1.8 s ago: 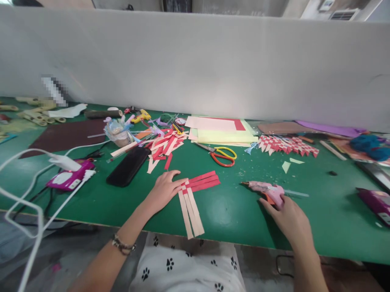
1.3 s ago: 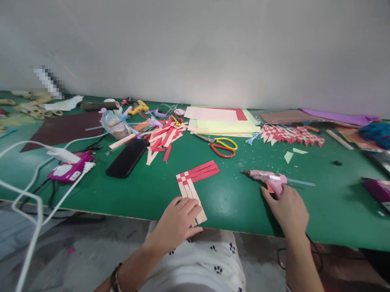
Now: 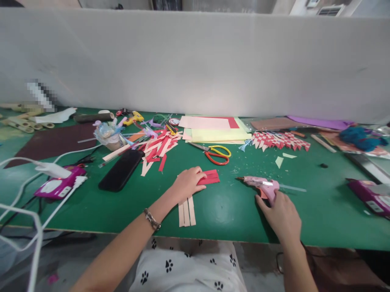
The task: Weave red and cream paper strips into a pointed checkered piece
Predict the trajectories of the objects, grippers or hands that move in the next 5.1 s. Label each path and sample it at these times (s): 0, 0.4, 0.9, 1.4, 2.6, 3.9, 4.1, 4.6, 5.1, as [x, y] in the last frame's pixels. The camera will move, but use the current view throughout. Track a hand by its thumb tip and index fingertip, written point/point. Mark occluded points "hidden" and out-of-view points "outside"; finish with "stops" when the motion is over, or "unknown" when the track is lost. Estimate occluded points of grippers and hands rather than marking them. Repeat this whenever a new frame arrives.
red and cream woven paper strips: [190, 195] [191, 189] [191, 187] stops
pink hot glue gun: [264, 186] [265, 186] [265, 186] [257, 172] [208, 169] [229, 164] [232, 163] [245, 163] [256, 163]
left hand: [205, 187]/[206, 179] [197, 183]/[201, 176] [199, 177]/[197, 178] [184, 179]/[184, 181] [171, 180]/[172, 184] stops
right hand: [259, 195]/[271, 195] [258, 195]/[269, 196] [259, 195]/[269, 197] [250, 183]/[261, 190] [213, 178]/[215, 169] [234, 173]/[234, 167] [237, 173]/[238, 167] [246, 171]/[249, 168] [249, 160]/[256, 159]

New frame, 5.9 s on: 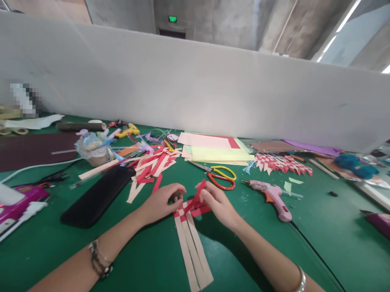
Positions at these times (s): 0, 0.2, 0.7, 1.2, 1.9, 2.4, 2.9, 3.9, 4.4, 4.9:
red and cream woven paper strips: [190, 219] [190, 218] [189, 218] [190, 219] [191, 219] [191, 219] [191, 219] [190, 219] [191, 223] [190, 199]
left hand: [182, 200]/[186, 196] [182, 208]/[184, 199] [182, 212]/[188, 207] [183, 212]/[189, 210] [182, 212]/[188, 212] [182, 212]/[186, 212] [182, 211]/[185, 212] [180, 212]/[187, 203] [181, 213]/[189, 194] [184, 188]/[186, 183]
right hand: [201, 189]/[196, 190] [205, 187]/[200, 190] [216, 194]/[215, 195] [217, 194]/[213, 196] [218, 194]/[213, 198] [219, 196]/[216, 195] [209, 206]/[196, 203] [219, 198]/[213, 200] [224, 189]/[217, 190] [238, 181]/[232, 181]

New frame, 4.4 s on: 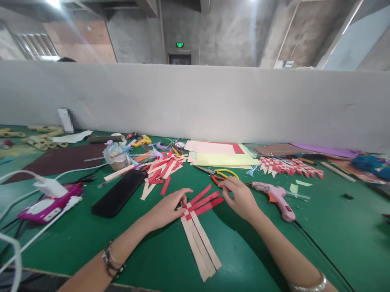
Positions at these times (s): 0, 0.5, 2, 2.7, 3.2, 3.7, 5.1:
red and cream woven paper strips: [195, 218] [193, 195] [188, 222] [188, 218] [187, 217] [189, 218] [186, 216]
pink hot glue gun: [275, 193] [275, 193] [275, 193] [287, 185] [266, 177] [246, 170] [242, 173]
left hand: [186, 208]/[193, 193] [187, 184]/[190, 181] [181, 220]/[185, 204] [185, 213]/[192, 202] [191, 207]/[192, 205] [197, 207]/[197, 206] [184, 204]/[183, 205]
right hand: [225, 188]/[219, 189] [237, 180]/[231, 180] [283, 207]/[292, 204] [289, 196]/[291, 202] unknown

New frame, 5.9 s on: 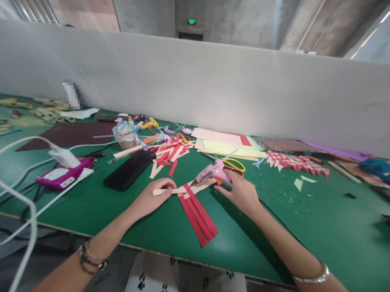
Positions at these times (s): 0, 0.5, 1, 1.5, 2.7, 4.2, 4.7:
pink hot glue gun: [214, 172] [211, 175] [213, 174] [219, 173] [235, 168] [284, 192] [284, 192]
left hand: [173, 188]/[175, 191] [174, 188]/[176, 192] [174, 187]/[176, 192] [174, 188]/[176, 192] [174, 188]/[176, 192] [177, 188]/[181, 190] [186, 194]/[189, 193]
right hand: [218, 185]/[223, 173] [217, 187]/[218, 175] [221, 185]/[219, 175] [227, 182]/[226, 176] [243, 178]/[243, 171] [204, 203]/[199, 191] [208, 204]/[202, 196]

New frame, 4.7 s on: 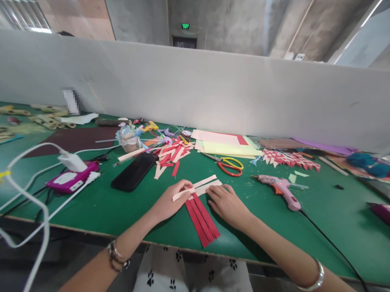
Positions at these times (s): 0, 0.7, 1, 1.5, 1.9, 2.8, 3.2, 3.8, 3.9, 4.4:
left hand: [191, 191]/[194, 190] [193, 198]/[191, 200] [192, 200]/[192, 200] [192, 200]/[195, 193] [192, 199]/[196, 193] [193, 199]/[196, 194] [192, 199]/[196, 195] [192, 200]/[196, 193] stops
right hand: [211, 200]/[205, 193] [198, 182]/[198, 187] [212, 176]/[209, 177] [217, 180]/[212, 179] [216, 179]/[213, 179] [216, 180]/[214, 181] [217, 180]/[214, 180] [218, 181]/[215, 178] stops

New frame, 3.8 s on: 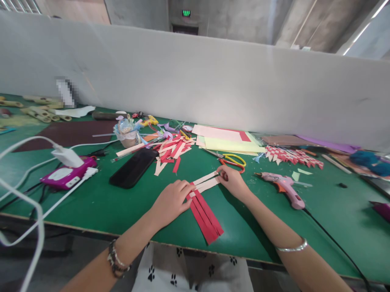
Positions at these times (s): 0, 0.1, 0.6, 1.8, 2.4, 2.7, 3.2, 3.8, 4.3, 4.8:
left hand: [193, 197]/[197, 190] [193, 197]/[197, 190] [193, 196]/[196, 189] [190, 196]/[192, 189] [191, 197]/[191, 188] [190, 196]/[191, 188] [190, 196]/[191, 187] [190, 196]/[191, 187] [194, 195]/[191, 185] [198, 187]/[194, 178]
right hand: [220, 178]/[217, 175] [220, 177]/[217, 175] [221, 177]/[217, 174] [204, 196]/[196, 189] [209, 193]/[202, 189] [210, 191]/[203, 187] [203, 197]/[197, 191] [211, 189]/[204, 188] [222, 177]/[218, 177] [230, 170]/[224, 170]

